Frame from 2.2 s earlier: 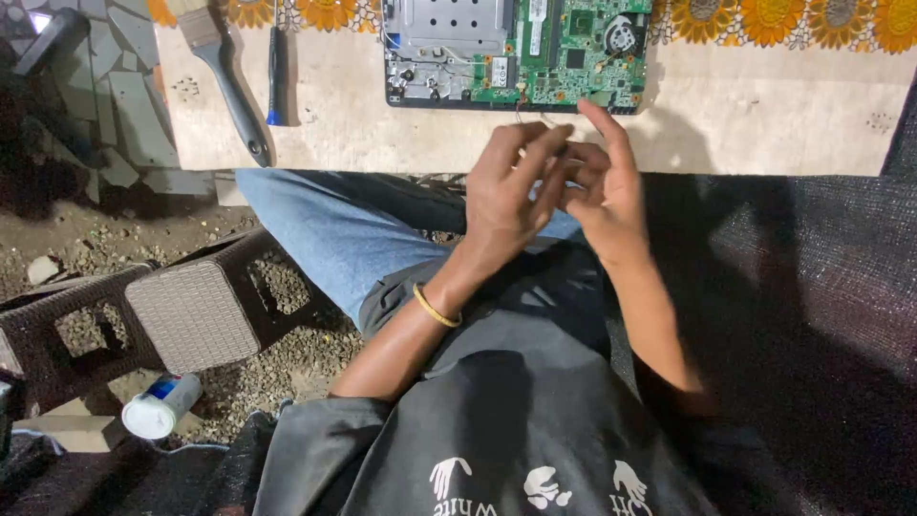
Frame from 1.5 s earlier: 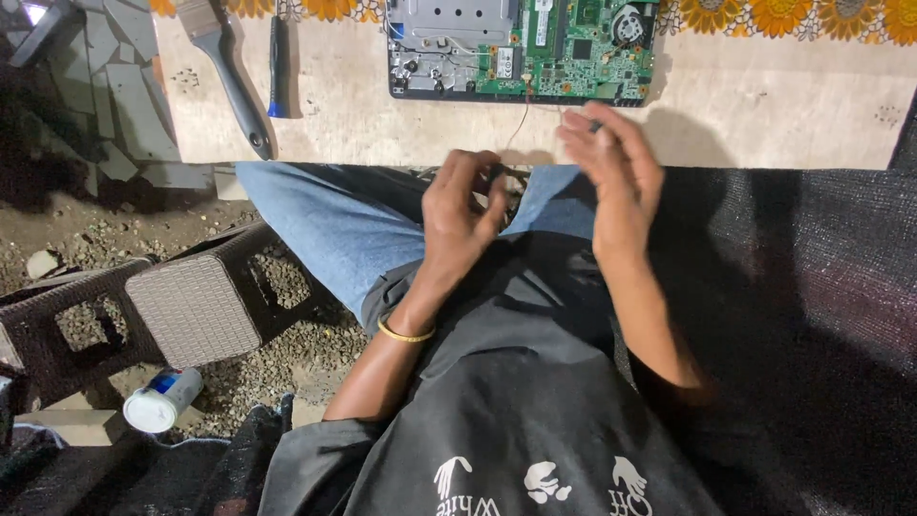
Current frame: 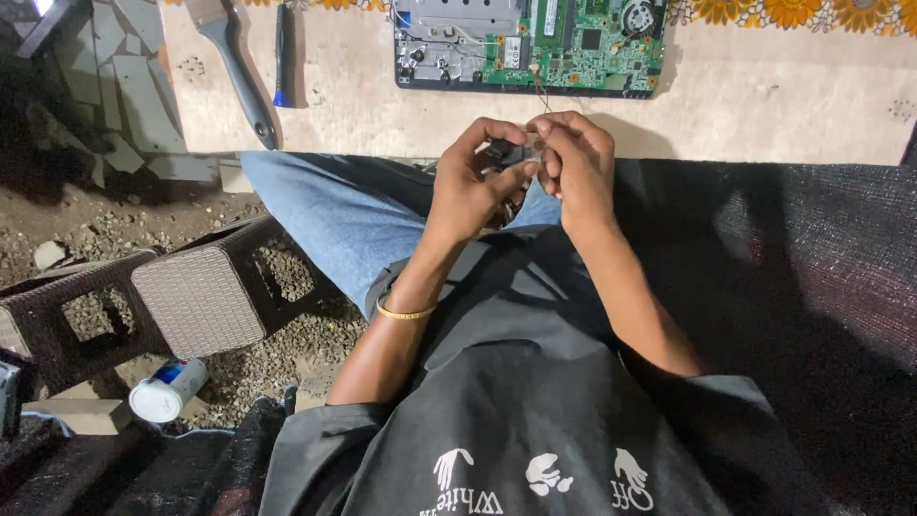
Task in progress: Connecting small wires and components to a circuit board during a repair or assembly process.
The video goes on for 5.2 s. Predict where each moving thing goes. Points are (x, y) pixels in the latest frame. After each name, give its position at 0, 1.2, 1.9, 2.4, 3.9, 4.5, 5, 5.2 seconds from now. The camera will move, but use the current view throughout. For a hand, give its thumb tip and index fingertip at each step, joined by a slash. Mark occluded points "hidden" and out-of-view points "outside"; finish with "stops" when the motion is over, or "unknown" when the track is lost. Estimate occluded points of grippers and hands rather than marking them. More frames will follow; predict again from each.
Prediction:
small black wired laptop speaker: (510, 155) (423, 90) (423, 90) (425, 92) hidden hidden hidden hidden
small black wired laptop speaker: hidden (624, 83) (616, 85) (614, 88) (609, 104) (618, 92) stops
left hand: (529, 173)/(519, 143) (434, 111)/(418, 67) (437, 106)/(414, 67) (446, 105)/(420, 70) (588, 116)/(600, 85) (601, 100)/(599, 80) (598, 105)/(608, 73) (592, 101)/(614, 54)
right hand: (545, 125)/(535, 127) (617, 96)/(626, 58) (601, 99)/(609, 76) (604, 106)/(616, 78) (632, 105)/(651, 42) (642, 97)/(648, 42) stops

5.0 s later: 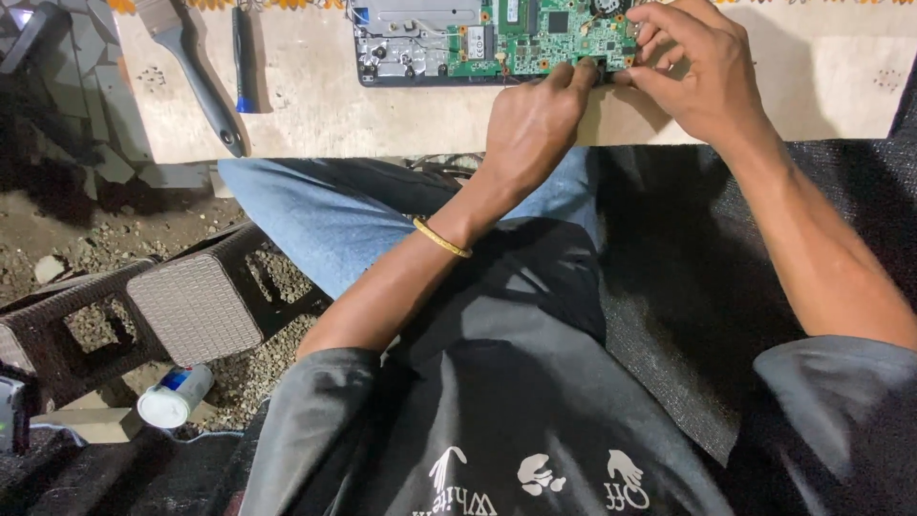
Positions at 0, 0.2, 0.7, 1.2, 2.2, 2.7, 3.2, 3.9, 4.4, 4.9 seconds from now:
small black wired laptop speaker: hidden hidden hidden hidden hidden hidden (446, 125) (416, 85) (428, 85) (438, 79)
left hand: (573, 91)/(581, 57) (567, 87)/(584, 36) (570, 89)/(587, 58) (573, 90)/(587, 54) (579, 76)/(583, 48) (536, 121)/(531, 85) (480, 131)/(466, 101) (419, 116)/(401, 55) (431, 109)/(401, 58) (430, 100)/(423, 86)
right hand: (625, 76)/(626, 18) (622, 79)/(626, 22) (624, 76)/(627, 18) (627, 77)/(631, 16) (614, 84)/(628, 19) (597, 72)/(628, 14) (593, 70)/(606, 55) (607, 54)/(617, 41) (449, 98)/(446, 71) (469, 88)/(466, 83)

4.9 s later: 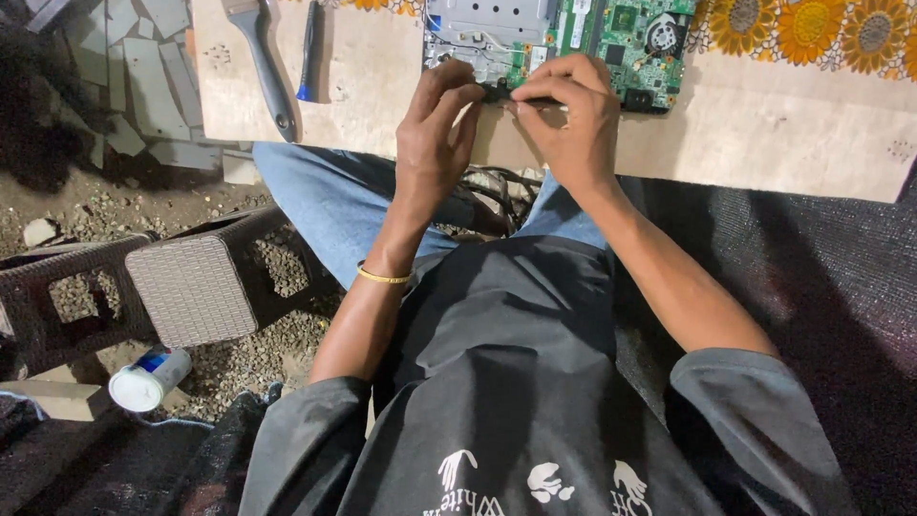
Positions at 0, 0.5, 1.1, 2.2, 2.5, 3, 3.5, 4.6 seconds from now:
small black wired laptop speaker: (493, 92) (500, 89) (500, 91) (488, 77) (496, 85) (498, 86) (492, 125) (493, 145)
left hand: (482, 110)/(480, 96) (486, 95)/(491, 72) (492, 86)/(494, 75) (473, 83)/(484, 55) (484, 84)/(490, 70) (487, 89)/(485, 79) (497, 138)/(493, 113) (499, 160)/(493, 123)
right hand: (519, 104)/(518, 99) (521, 106)/(524, 100) (519, 105)/(524, 99) (518, 100)/(523, 95) (518, 100)/(523, 95) (521, 100)/(523, 93) (600, 127)/(623, 97) (628, 114)/(643, 103)

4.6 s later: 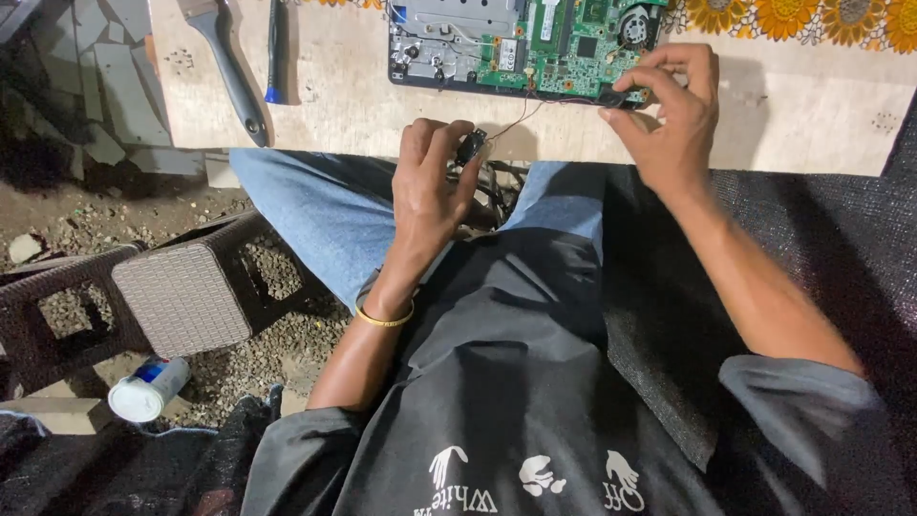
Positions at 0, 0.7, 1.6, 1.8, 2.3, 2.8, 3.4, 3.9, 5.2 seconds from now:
small black wired laptop speaker: (470, 146) (512, 151) (491, 120) (474, 112) (461, 90) (442, 76) (444, 78) (457, 87) (470, 87)
small black wired laptop speaker: (619, 99) hidden (582, 123) (584, 120) hidden hidden hidden hidden hidden
left hand: (477, 160)/(468, 124) (511, 168)/(499, 148) (478, 131)/(467, 90) (465, 122)/(472, 98) (451, 111)/(468, 75) (449, 93)/(432, 51) (459, 91)/(447, 73) (456, 108)/(440, 51) (456, 94)/(466, 67)
right hand: (607, 105)/(621, 94) (536, 155)/(529, 136) (570, 142)/(579, 100) (577, 138)/(586, 100) (522, 114)/(522, 93) (493, 109)/(494, 105) (487, 101)/(483, 72) (470, 79)/(471, 76) (487, 87)/(500, 108)

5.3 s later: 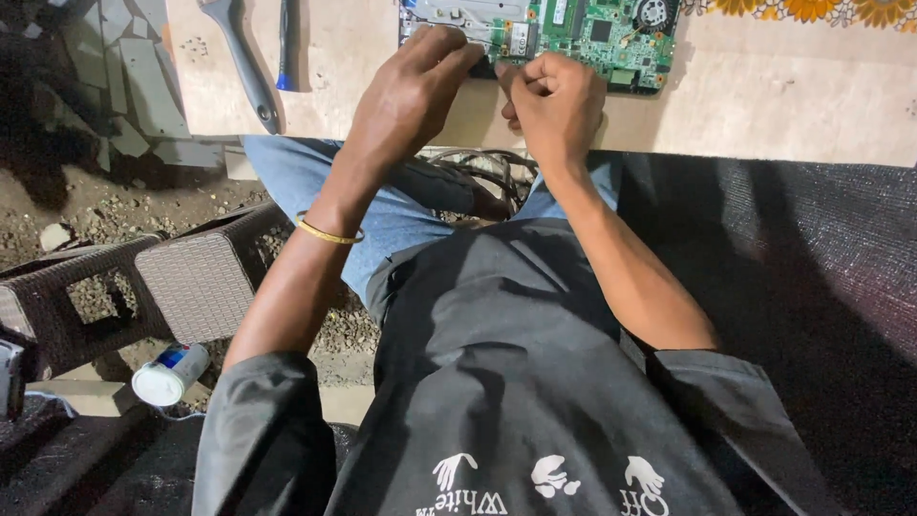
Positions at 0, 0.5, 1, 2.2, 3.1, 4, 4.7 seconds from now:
left hand: (465, 72)/(478, 46) (465, 59)/(472, 42) (466, 54)/(470, 51) (472, 69)/(468, 51) (414, 96)/(422, 77) (472, 107)/(451, 56) (485, 102)/(458, 73)
right hand: (500, 68)/(513, 92) (498, 68)/(506, 92) (502, 70)/(512, 92) (485, 75)/(487, 49) (487, 92)/(492, 65) (490, 79)/(486, 54) (498, 93)/(502, 75)

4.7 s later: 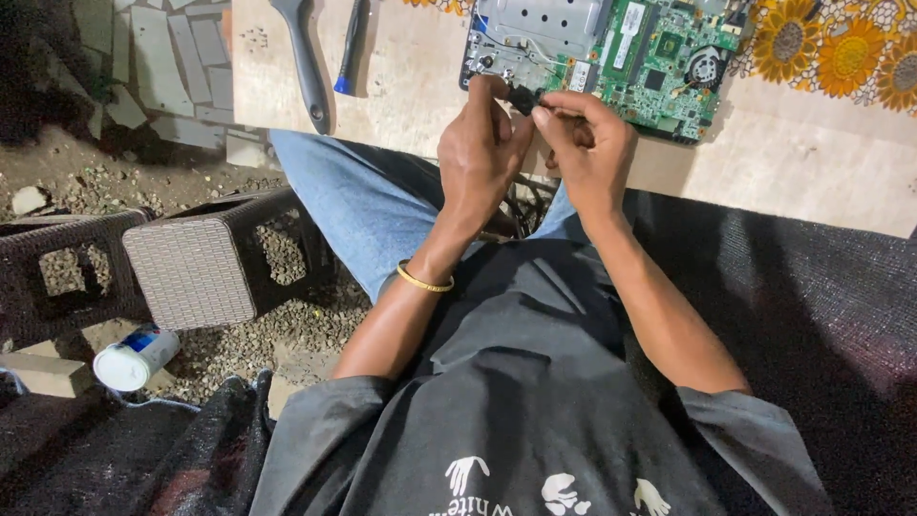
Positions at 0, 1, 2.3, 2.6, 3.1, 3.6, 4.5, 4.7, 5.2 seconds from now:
small black wired laptop speaker: (521, 99) (536, 94) (531, 84) (534, 93) (523, 89) (522, 83) (514, 62) (530, 61) (530, 59)
small black wired laptop speaker: hidden hidden (577, 191) hidden hidden hidden (571, 178) (573, 176) (618, 157)
left hand: (525, 124)/(504, 93) (525, 107)/(537, 72) (526, 83)/(529, 67) (531, 100)/(546, 64) (522, 90)/(530, 66) (500, 87)/(517, 59) (511, 84)/(523, 48) (523, 77)/(526, 42) (511, 85)/(544, 49)
right hand: (539, 118)/(544, 100) (553, 97)/(552, 81) (572, 113)/(574, 107) (565, 124)/(566, 70) (528, 118)/(523, 94) (533, 106)/(528, 109) (553, 98)/(551, 86) (560, 88)/(557, 74) (601, 85)/(608, 67)

